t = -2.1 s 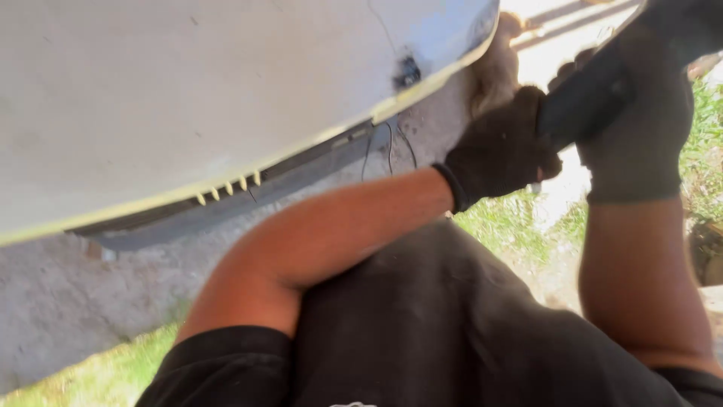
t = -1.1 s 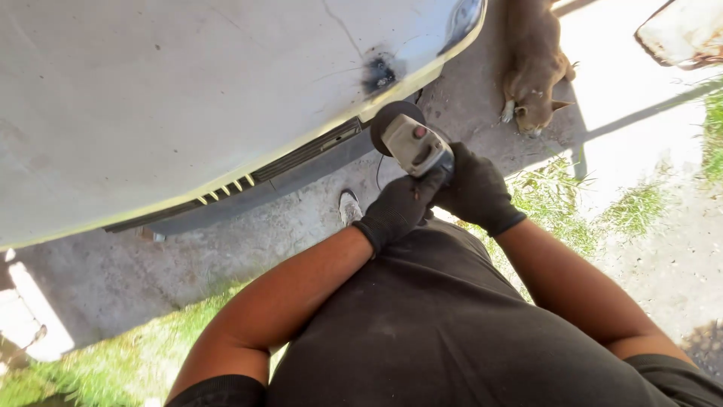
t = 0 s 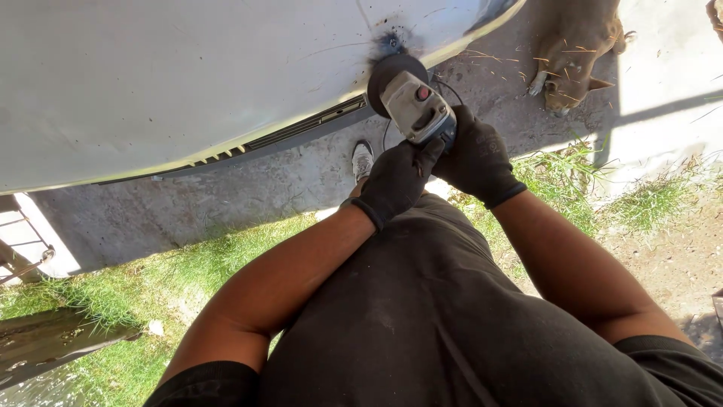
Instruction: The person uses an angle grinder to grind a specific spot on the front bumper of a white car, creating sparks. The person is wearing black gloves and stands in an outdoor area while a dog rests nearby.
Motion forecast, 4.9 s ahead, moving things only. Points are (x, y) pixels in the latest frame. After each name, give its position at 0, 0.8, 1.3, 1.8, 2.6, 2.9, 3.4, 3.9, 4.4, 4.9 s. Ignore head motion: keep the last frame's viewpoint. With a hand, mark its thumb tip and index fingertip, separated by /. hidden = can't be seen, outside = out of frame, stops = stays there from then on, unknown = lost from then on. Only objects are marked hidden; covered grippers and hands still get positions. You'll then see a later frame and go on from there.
gray and black corded angle grinder: (420, 112) (427, 104) (422, 107) (420, 101) (419, 99) (418, 97) (416, 97) (420, 102) (417, 106) (420, 94)
left hand: (443, 136)/(427, 155) (442, 142)/(425, 152) (427, 129)/(420, 147) (438, 140)/(424, 152) (430, 145)/(420, 162) (428, 138)/(419, 157) (426, 137)/(416, 149) (429, 143)/(416, 152) (430, 151)/(415, 154) (427, 136)/(413, 150)

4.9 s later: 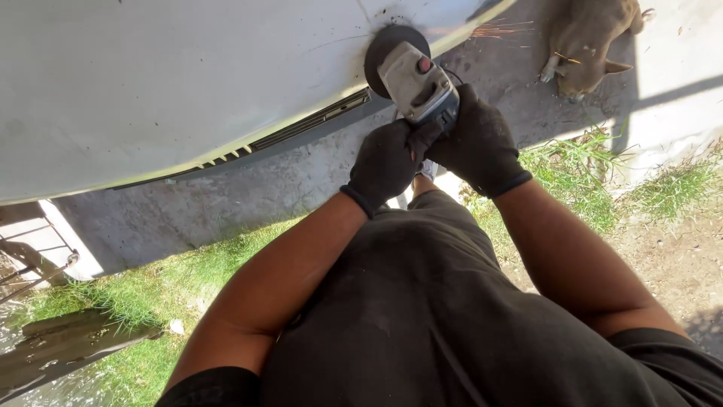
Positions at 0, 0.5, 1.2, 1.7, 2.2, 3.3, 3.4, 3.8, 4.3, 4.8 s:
gray and black corded angle grinder: (420, 87) (419, 95) (428, 128) (425, 112) (431, 111) (425, 107) (426, 107) (422, 93) (429, 102) (416, 85)
left hand: (429, 130)/(416, 145) (431, 133)/(417, 146) (436, 170)/(423, 180) (439, 147)/(427, 155) (437, 146)/(431, 154) (432, 149)/(424, 155) (430, 146)/(423, 152) (433, 133)/(426, 142) (433, 140)/(426, 150) (424, 126)/(415, 139)
right hand: (416, 132)/(447, 103) (419, 136)/(448, 101) (430, 169)/(455, 137) (435, 141)/(457, 105) (440, 144)/(463, 110) (430, 145)/(457, 108) (429, 144)/(457, 108) (423, 133)/(452, 99) (433, 141)/(462, 107) (418, 127)/(449, 99)

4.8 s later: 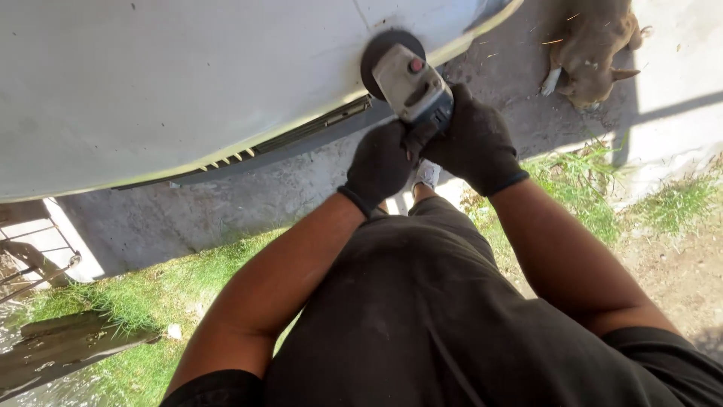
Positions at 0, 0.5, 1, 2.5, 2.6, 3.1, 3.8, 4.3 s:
gray and black corded angle grinder: (415, 89) (418, 110) (413, 90) (427, 103) (425, 106) (429, 99) (405, 119) (413, 123)
left hand: (422, 129)/(414, 142) (424, 145)/(414, 154) (418, 139)/(410, 151) (429, 149)/(422, 152) (427, 149)/(421, 155) (427, 146)/(421, 149) (412, 156)/(406, 165) (414, 163)/(407, 168)
right hand: (416, 130)/(448, 103) (423, 144)/(452, 116) (410, 144)/(443, 106) (423, 146)/(454, 112) (426, 149)/(455, 115) (422, 142)/(454, 112) (411, 160)/(439, 130) (415, 161)/(441, 132)

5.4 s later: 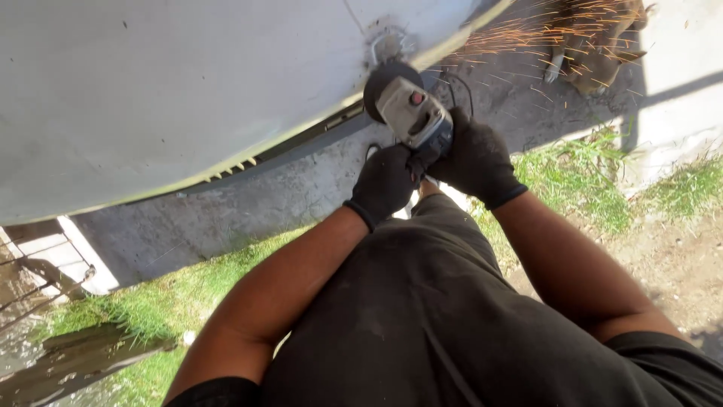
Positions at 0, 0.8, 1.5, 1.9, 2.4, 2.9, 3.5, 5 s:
gray and black corded angle grinder: (416, 118) (409, 115) (420, 117) (430, 112) (438, 110) (432, 108) (428, 107) (412, 111)
left hand: (421, 160)/(412, 167) (413, 163)/(403, 170) (429, 155)/(422, 166) (439, 146)/(440, 163) (447, 153)/(439, 159) (445, 145)/(433, 154) (435, 144)/(429, 157) (417, 153)/(411, 163)
right hand: (421, 160)/(448, 126) (414, 162)/(436, 132) (428, 161)/(457, 123) (442, 152)/(471, 117) (442, 151)/(473, 119) (439, 149)/(467, 118) (433, 147)/(461, 118) (417, 156)/(446, 127)

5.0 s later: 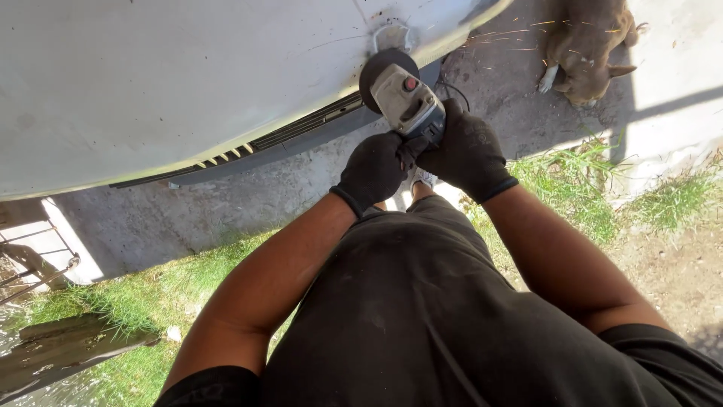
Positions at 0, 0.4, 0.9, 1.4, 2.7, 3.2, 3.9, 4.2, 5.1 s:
gray and black corded angle grinder: (409, 105) (408, 119) (419, 109) (414, 103) (428, 98) (451, 127) (424, 102) (423, 105) (425, 86)
left hand: (413, 146)/(407, 156) (421, 150)/(410, 166) (422, 157)/(416, 153) (424, 165)/(419, 161) (426, 146)/(421, 145) (446, 159)/(434, 165) (419, 150)/(412, 146) (419, 145)/(411, 148) (431, 127)/(419, 131)
right hand: (413, 149)/(441, 123) (410, 159)/(447, 128) (424, 152)/(460, 126) (423, 148)/(458, 120) (427, 139)/(460, 121) (444, 163)/(478, 150) (422, 145)/(449, 127) (420, 150)/(451, 130) (425, 130)/(458, 109)

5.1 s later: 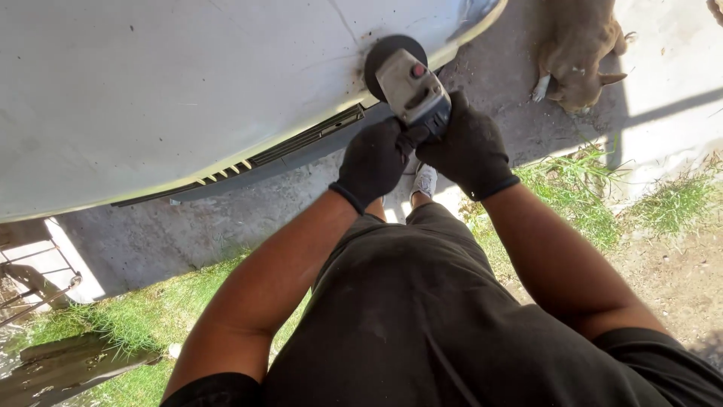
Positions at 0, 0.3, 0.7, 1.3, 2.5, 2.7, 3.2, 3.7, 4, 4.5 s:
gray and black corded angle grinder: (415, 94) (421, 101) (416, 91) (534, 168) (612, 268) (615, 279) (494, 164) (421, 116) (423, 112) (424, 117)
left hand: (422, 133)/(411, 138) (427, 136)/(417, 141) (431, 144)/(419, 145) (391, 228)/(384, 220) (393, 180)/(386, 171) (371, 181)/(361, 179) (370, 201)/(376, 215) (424, 183)/(416, 159) (432, 174)/(416, 155) (431, 173)/(413, 158)
right hand: (416, 136)/(449, 115) (421, 145)/(454, 118) (422, 145)/(457, 111) (512, 216)/(533, 191) (538, 281)/(541, 275) (544, 286)/(552, 276) (460, 204)/(492, 192) (423, 152)/(447, 145) stops

